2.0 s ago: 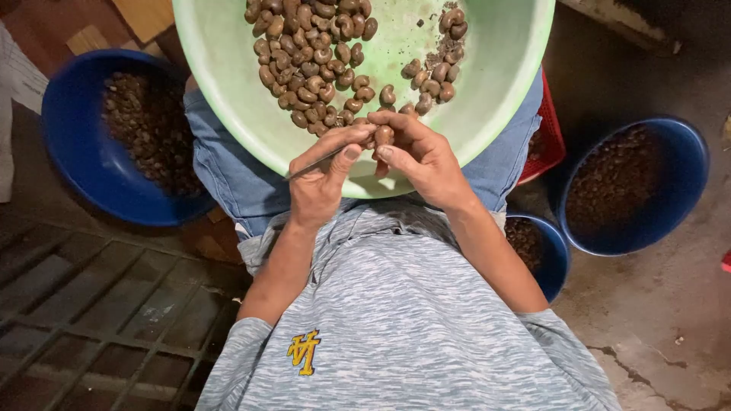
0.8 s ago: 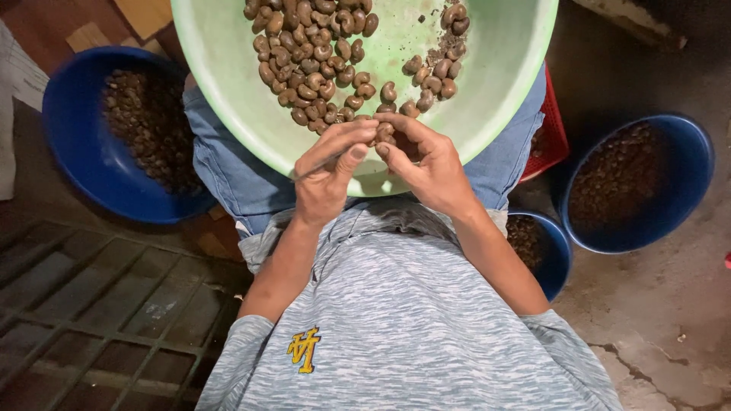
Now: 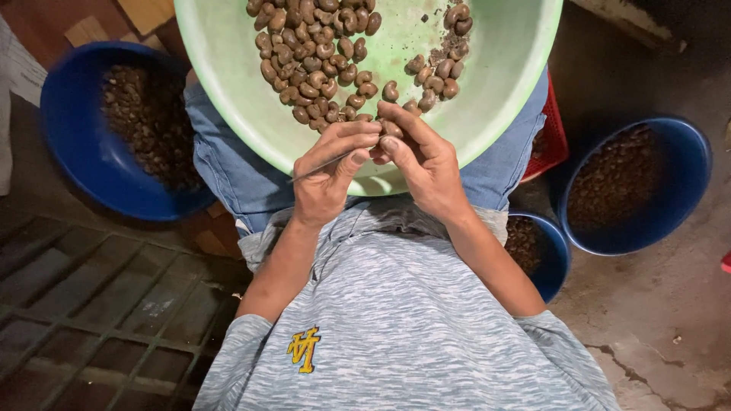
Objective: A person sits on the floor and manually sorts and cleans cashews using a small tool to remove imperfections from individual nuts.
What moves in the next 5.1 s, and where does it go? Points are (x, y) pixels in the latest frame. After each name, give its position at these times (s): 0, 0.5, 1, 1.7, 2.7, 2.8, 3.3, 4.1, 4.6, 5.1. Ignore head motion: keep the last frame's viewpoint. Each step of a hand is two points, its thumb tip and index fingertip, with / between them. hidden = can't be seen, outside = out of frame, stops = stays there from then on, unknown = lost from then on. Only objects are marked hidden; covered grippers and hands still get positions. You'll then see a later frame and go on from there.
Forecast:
small dark knife: (323, 166) (320, 163) (324, 166) (327, 167) (302, 151) (303, 151) (308, 146) (322, 139) (314, 138) (327, 137)
left hand: (365, 149)/(377, 134) (353, 147)/(365, 131) (364, 151)/(375, 137) (369, 150)/(378, 137) (336, 135)/(336, 117) (331, 135)/(332, 117) (332, 128)/(336, 110) (344, 127)/(344, 110) (336, 124)/(336, 109) (349, 122)/(346, 110)
right hand: (391, 138)/(385, 106) (382, 150)/(380, 112) (383, 145)/(382, 109) (388, 144)/(384, 115) (586, 126)/(599, 115) (568, 115)/(565, 105) (516, 113)/(519, 98) (491, 100)/(514, 67) (495, 99)/(501, 92) (503, 96)/(507, 86)

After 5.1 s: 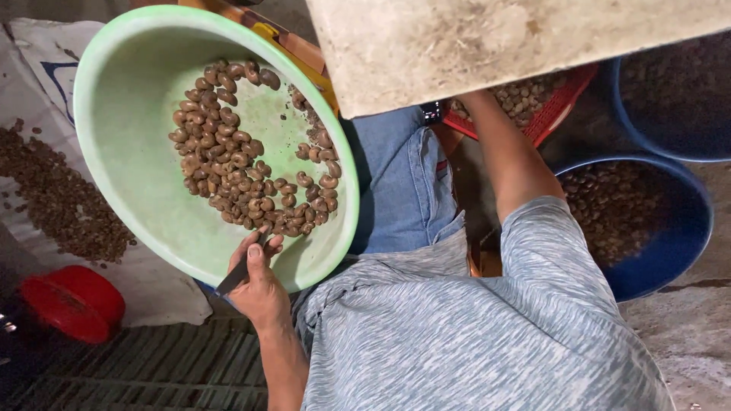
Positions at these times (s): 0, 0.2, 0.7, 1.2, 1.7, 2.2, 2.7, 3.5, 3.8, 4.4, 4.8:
small dark knife: (242, 268) (241, 269) (236, 271) (222, 275) (227, 286) (217, 286) (236, 264) stops
left hand: (252, 248)/(254, 235) (252, 249)/(254, 235) (251, 252)/(250, 238) (235, 257)/(232, 242) (235, 273)/(238, 255) (222, 269)/(226, 251) (254, 238)/(253, 225) (252, 238)/(255, 221) (254, 238)/(252, 223) (242, 245)/(247, 231) (240, 243)/(247, 227)
right hand: (448, 78)/(451, 62) (450, 76)/(452, 58) (456, 109)/(457, 94) (393, 80)/(388, 76) (256, 141)/(246, 138) (239, 182)/(251, 169) (267, 226)/(257, 210) (270, 225)/(266, 213) (269, 230)/(271, 217) (273, 233)/(275, 223) (275, 229)/(276, 221)

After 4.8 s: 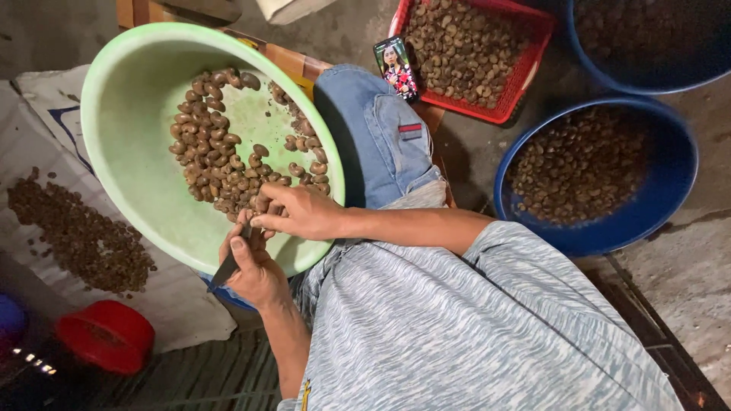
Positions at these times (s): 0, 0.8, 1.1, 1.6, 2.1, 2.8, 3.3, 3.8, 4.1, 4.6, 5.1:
small dark knife: (231, 260) (233, 257) (238, 254) (235, 256) (228, 261) (232, 253) (215, 256) (205, 278) (216, 277) (210, 282) (208, 282)
brown cashew nut: hidden hidden hidden hidden hidden hidden hidden hidden hidden (220, 187) (245, 208)
left hand: (233, 240)/(237, 225) (237, 240)/(240, 225) (246, 237)/(249, 222) (244, 232)/(244, 219) (235, 236)/(235, 220) (238, 233)/(243, 220) (218, 238)/(220, 225) (203, 262)/(207, 245) (212, 263)/(219, 246) (207, 269)/(205, 248) (208, 260)/(204, 241)
right hand: (261, 219)/(261, 213) (266, 214)/(260, 199) (262, 220)/(255, 196) (266, 213)/(262, 195) (266, 215)/(264, 197) (262, 218)/(260, 199) (561, 10)/outside (203, 182)/(173, 179) (204, 157)/(174, 152) (218, 193)/(223, 183) (253, 218)/(251, 202)

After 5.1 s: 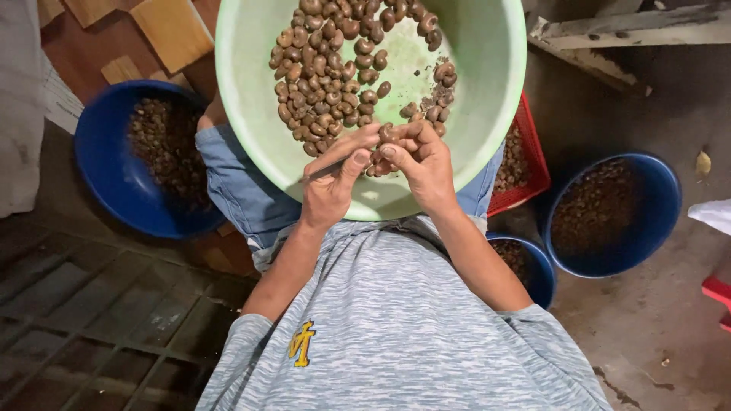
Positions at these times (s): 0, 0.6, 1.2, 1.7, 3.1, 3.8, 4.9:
small dark knife: (335, 167) (333, 169) (337, 177) (336, 175) (335, 178) (316, 153) (310, 160)
brown cashew nut: (386, 134) (390, 139) (388, 143) (389, 146) (393, 151) hidden hidden
left hand: (362, 150)/(376, 133) (357, 149)/(373, 133) (368, 160)/(383, 144) (368, 160)/(382, 144) (368, 161)/(379, 148) (337, 141)/(345, 131) (334, 151)/(337, 136)
right hand: (388, 148)/(393, 134) (390, 150)/(394, 128) (384, 157)/(392, 133) (383, 158)/(392, 135) (390, 163)/(403, 129) (651, 190)/(660, 192) (375, 85)/(366, 72)

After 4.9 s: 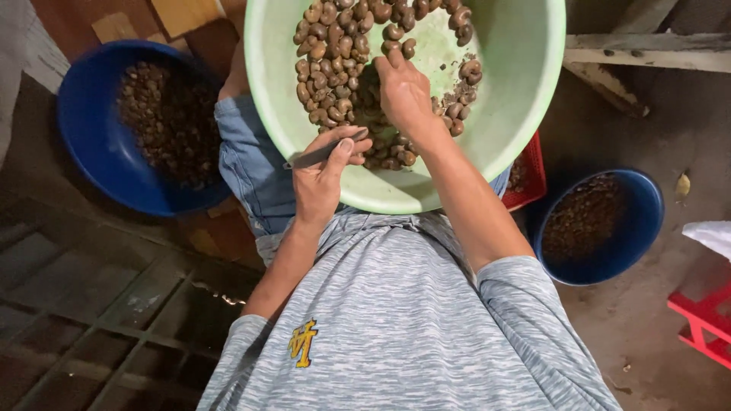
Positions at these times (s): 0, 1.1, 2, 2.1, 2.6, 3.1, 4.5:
small dark knife: (322, 153) (349, 165) (349, 165) (350, 167) (344, 159) stops
left hand: (349, 145)/(353, 130) (378, 150)/(390, 132) (380, 152)/(393, 134) (387, 156)/(397, 140) (380, 147)/(390, 133) (378, 151)/(391, 135) (376, 151)/(386, 133)
right hand: (390, 81)/(382, 67) (396, 145)/(398, 125) (396, 149)/(404, 130) (396, 148)/(403, 126) (394, 151)/(398, 132) (403, 146)/(405, 131) (403, 148)/(390, 140)

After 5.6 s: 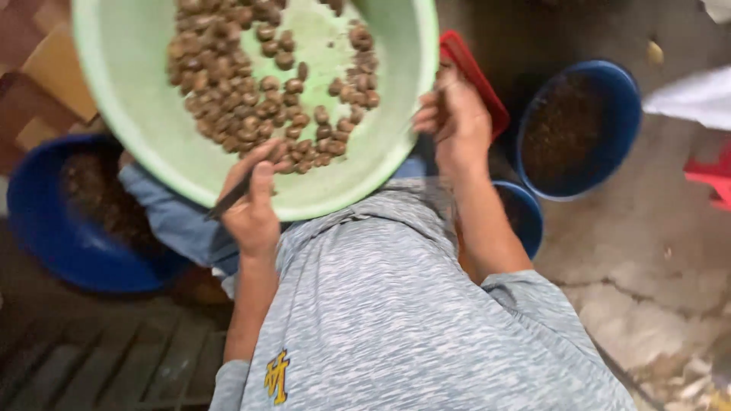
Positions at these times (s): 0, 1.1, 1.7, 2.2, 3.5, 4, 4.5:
small dark knife: (238, 190) (247, 193) (249, 195) (246, 200) (243, 208) (258, 194) (267, 190)
brown cashew nut: hidden hidden hidden hidden (304, 135) (310, 157) (317, 155)
left hand: (266, 168)/(265, 152) (267, 185)/(270, 167) (260, 188)/(265, 168) (260, 191)/(265, 171) (255, 193)/(254, 168) (278, 184)/(281, 166) (287, 182)/(290, 163)
right hand: (456, 83)/(438, 83) (308, 52)/(295, 21) (318, 53)/(317, 38) (317, 53)/(321, 39) (316, 142)/(310, 121) (324, 163)/(314, 143) (327, 153)/(313, 133)

